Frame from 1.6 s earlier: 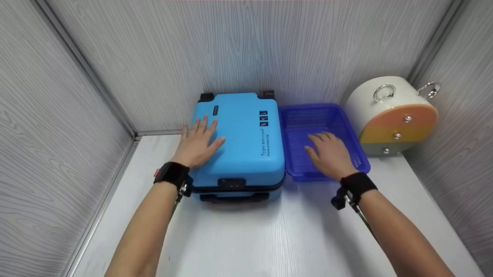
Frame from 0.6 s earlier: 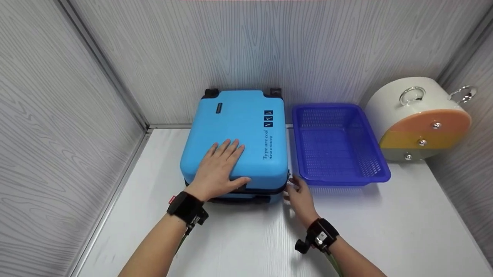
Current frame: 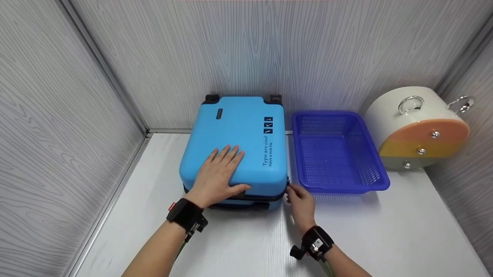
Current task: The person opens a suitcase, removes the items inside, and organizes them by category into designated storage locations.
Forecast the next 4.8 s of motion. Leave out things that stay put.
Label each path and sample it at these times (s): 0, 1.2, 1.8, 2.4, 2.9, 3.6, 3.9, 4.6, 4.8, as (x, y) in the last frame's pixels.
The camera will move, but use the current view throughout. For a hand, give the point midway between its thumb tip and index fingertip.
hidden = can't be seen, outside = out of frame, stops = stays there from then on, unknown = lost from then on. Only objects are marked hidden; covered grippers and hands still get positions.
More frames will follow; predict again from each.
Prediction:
left hand: (243, 165) (219, 164) (205, 164) unknown
right hand: (285, 182) (277, 203) (259, 206) (230, 208) (250, 173) stops

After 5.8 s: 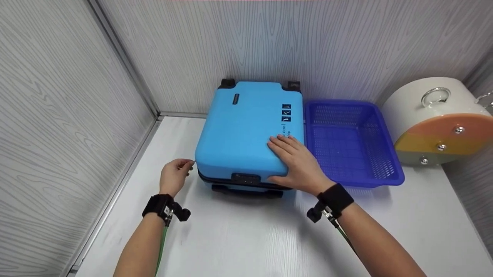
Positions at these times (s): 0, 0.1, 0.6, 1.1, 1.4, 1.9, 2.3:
light blue hard-shell suitcase: (252, 138) (251, 137) (252, 138) (254, 138) (254, 138) (251, 141) (242, 148)
left hand: (190, 158) (190, 153) (193, 142) (215, 142) (226, 151) (226, 157) (229, 170)

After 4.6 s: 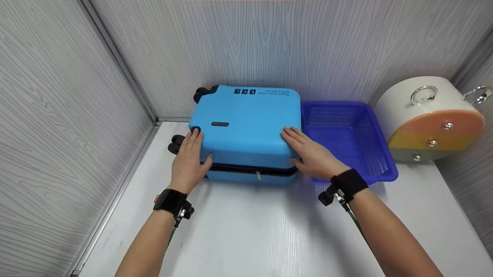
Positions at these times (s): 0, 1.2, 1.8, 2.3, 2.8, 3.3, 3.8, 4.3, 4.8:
left hand: (203, 140) (264, 176) (254, 174) (238, 174) (214, 172) (189, 167) (184, 157) (160, 140) (222, 137)

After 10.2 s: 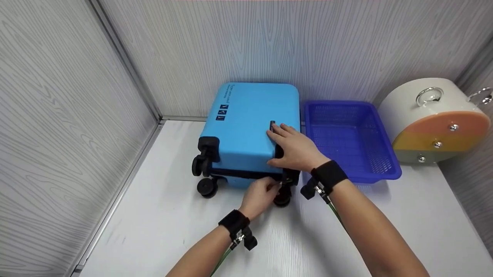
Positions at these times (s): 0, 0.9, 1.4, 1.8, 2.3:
left hand: (277, 182) (253, 183) (247, 180) (246, 181) (217, 178)

